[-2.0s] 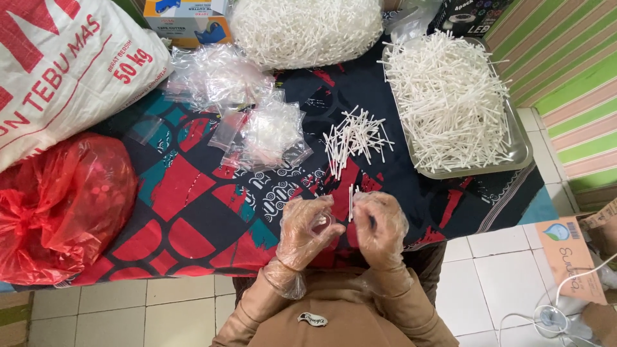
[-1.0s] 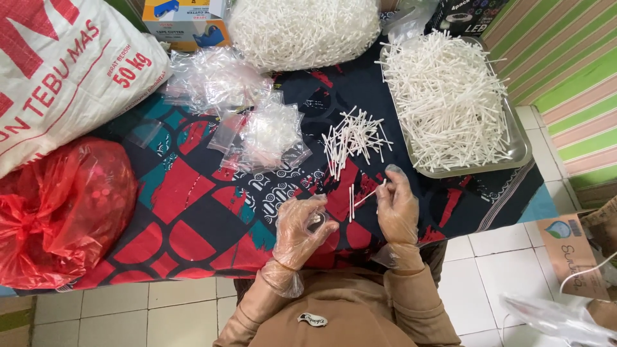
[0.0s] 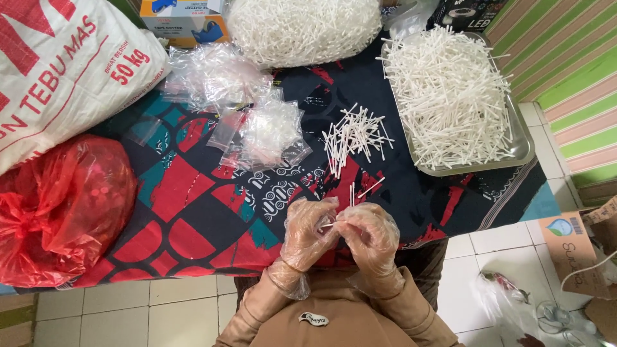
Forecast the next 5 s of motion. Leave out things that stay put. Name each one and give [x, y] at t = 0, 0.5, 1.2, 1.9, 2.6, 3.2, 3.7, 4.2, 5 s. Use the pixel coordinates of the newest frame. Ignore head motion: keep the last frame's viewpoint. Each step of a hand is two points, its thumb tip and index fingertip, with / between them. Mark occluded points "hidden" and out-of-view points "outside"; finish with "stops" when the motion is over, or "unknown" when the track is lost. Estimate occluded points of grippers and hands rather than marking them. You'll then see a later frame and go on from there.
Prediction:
small clear zip bag: [325, 225] [322, 225] [317, 225] [323, 227] [331, 235] [321, 226] [322, 227] [323, 224] [324, 212]
white cotton swab: [371, 187] [371, 187] [365, 186] [348, 222] [334, 234] hidden hidden hidden hidden
left hand: [349, 225]/[338, 204] [348, 229]/[334, 205] [344, 227]/[328, 203] [347, 228]/[333, 205] [349, 232]/[345, 211] [341, 222]/[329, 196] [351, 231]/[333, 206] [343, 225]/[334, 205] [344, 211]/[341, 189]
right hand: [329, 222]/[342, 218] [346, 207]/[343, 206] [375, 189]/[377, 188] [366, 229]/[364, 225] [337, 234]/[332, 227] [367, 195]/[365, 191] [347, 195]/[351, 195] [361, 184]/[364, 171] [328, 209]/[331, 204]

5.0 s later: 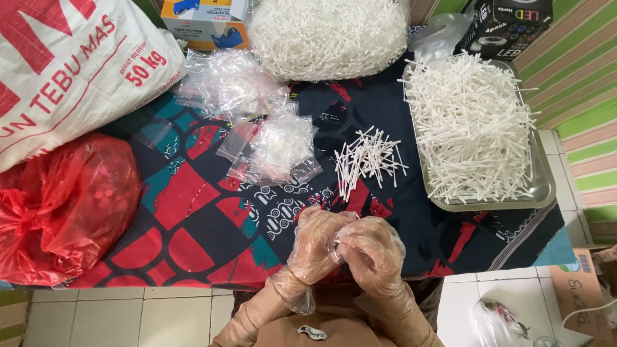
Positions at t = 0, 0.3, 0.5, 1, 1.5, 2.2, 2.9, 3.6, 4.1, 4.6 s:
small clear zip bag: [335, 247] [335, 235] [335, 232] [341, 233] [346, 220] [325, 202] [347, 190] [347, 198] [346, 204] [350, 200]
white cotton swab: [360, 227] [360, 227] [357, 216] [377, 208] [356, 219] hidden hidden hidden hidden hidden
left hand: [356, 248]/[355, 224] [356, 234]/[349, 213] [357, 232]/[349, 211] [366, 236]/[357, 215] [361, 218]/[361, 194] [352, 210]/[343, 185] [357, 210]/[346, 206] [347, 204]/[346, 209] [352, 206]/[349, 213] [346, 198]/[348, 206]
right hand: [340, 245]/[344, 243] [368, 213]/[370, 205] [358, 220]/[364, 212] [378, 207]/[383, 196] [360, 216]/[373, 211] [379, 190]/[380, 185] [348, 208]/[352, 202] [344, 216]/[347, 214] [341, 225]/[344, 216] [345, 212]/[358, 206]

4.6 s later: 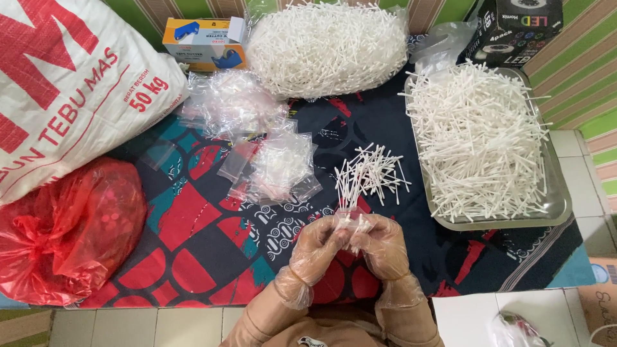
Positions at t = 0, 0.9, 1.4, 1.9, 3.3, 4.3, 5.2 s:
small clear zip bag: [351, 228] [346, 237] [341, 238] [330, 235] [329, 232] [327, 234] [339, 243]
white cotton swab: hidden hidden hidden hidden [386, 197] [347, 226] [350, 233]
left hand: [346, 228]/[348, 236] [350, 242]/[355, 232] [351, 242]/[354, 231] [342, 235]/[352, 216] [343, 228]/[342, 212] [344, 230]/[340, 218] [349, 233]/[355, 231]
right hand: [347, 239]/[360, 233] [350, 254]/[350, 240] [359, 235]/[354, 233] [365, 220]/[357, 209] [379, 211]/[378, 212] [359, 232]/[356, 229] [347, 233]/[348, 230]

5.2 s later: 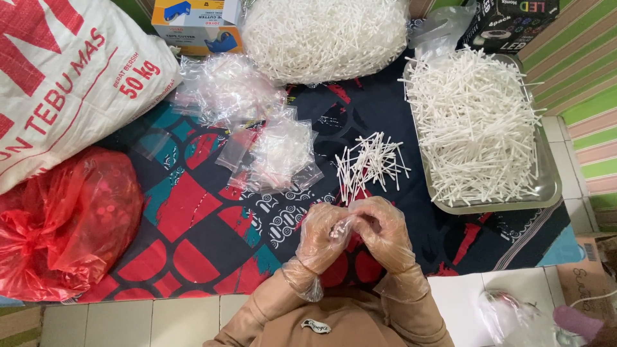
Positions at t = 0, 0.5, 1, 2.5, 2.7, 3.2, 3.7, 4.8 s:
small clear zip bag: [340, 228] [340, 226] [339, 224] [325, 216] [325, 217] [328, 222] [333, 227] [336, 229]
left hand: [350, 218]/[356, 216] [359, 220]/[352, 212] [361, 216]/[352, 211] [344, 210]/[333, 198] [345, 211]/[334, 198] [349, 218]/[343, 209] [352, 222]/[349, 217] [351, 216]/[347, 206]
right hand: [348, 218]/[349, 215] [361, 225]/[369, 223] [365, 224]/[373, 221] [352, 188]/[358, 192] [360, 195]/[361, 195] [348, 221]/[348, 227] [345, 216]/[343, 210] [341, 219]/[346, 211]

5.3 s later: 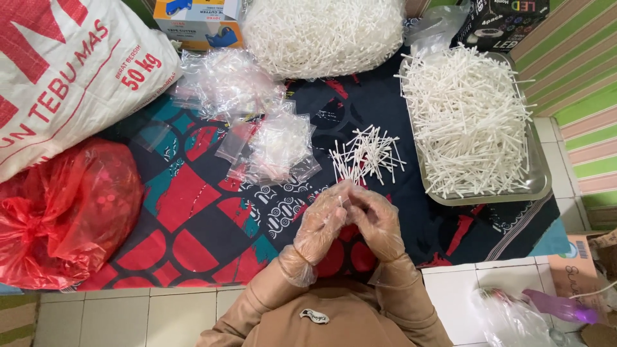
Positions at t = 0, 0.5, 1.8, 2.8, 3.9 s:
small clear zip bag: [339, 210] [343, 208] [337, 221] [338, 228] [337, 220]
left hand: [343, 215]/[353, 195] [357, 217]/[349, 214] [352, 228]/[341, 229] [349, 235]/[345, 227] [355, 235]/[352, 228]
right hand: [348, 208]/[349, 194] [353, 211]/[354, 209] [349, 223]/[344, 216] [353, 221]/[351, 212] [349, 216]/[355, 207]

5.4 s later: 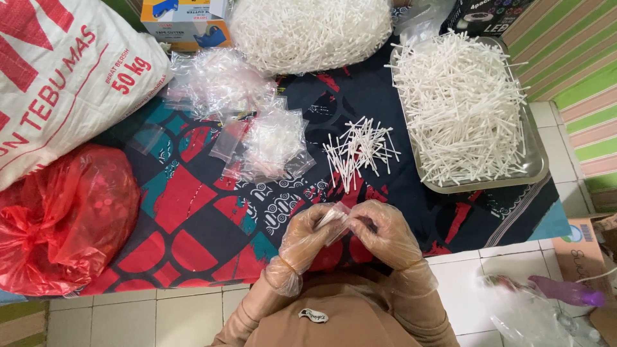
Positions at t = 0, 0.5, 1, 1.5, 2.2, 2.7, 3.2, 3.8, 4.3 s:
small clear zip bag: [335, 221] [333, 224] [304, 205] [306, 205] [309, 208] [309, 208] [313, 210] [313, 211] [305, 208]
white cotton swab: hidden hidden [332, 175] [330, 173] [321, 202] [326, 201] [330, 197] [318, 202] hidden
left hand: [342, 229]/[341, 219] [345, 224]/[344, 216] [312, 206]/[313, 199] [316, 209]/[318, 200] [318, 210]/[322, 200] [318, 210]/[322, 200] [320, 212]/[325, 201] [319, 213]/[324, 202] [312, 207]/[315, 198]
right hand: [352, 221]/[349, 221] [342, 211]/[347, 198] [334, 187]/[337, 184] [342, 188]/[344, 188] [344, 210]/[335, 205] [349, 203]/[338, 200] [348, 194]/[337, 189] [326, 202]/[319, 197] [345, 190]/[353, 189]

